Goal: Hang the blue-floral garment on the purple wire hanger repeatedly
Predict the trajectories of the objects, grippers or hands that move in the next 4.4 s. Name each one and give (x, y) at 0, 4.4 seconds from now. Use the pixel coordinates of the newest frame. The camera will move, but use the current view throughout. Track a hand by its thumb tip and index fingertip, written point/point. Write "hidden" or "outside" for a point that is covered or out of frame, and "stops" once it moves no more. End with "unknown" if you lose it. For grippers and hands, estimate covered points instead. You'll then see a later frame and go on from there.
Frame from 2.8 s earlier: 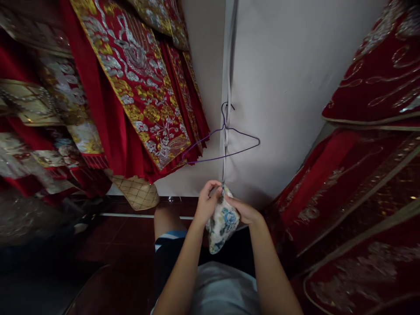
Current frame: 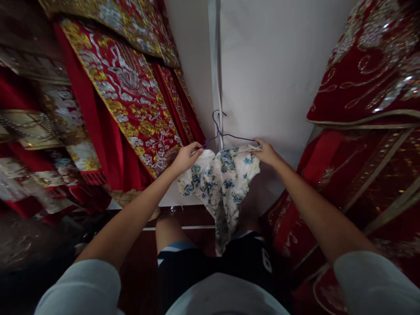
left hand: (204, 149)/(204, 150) (177, 168)/(189, 161)
right hand: (251, 152)/(251, 140) (256, 157)/(248, 157)

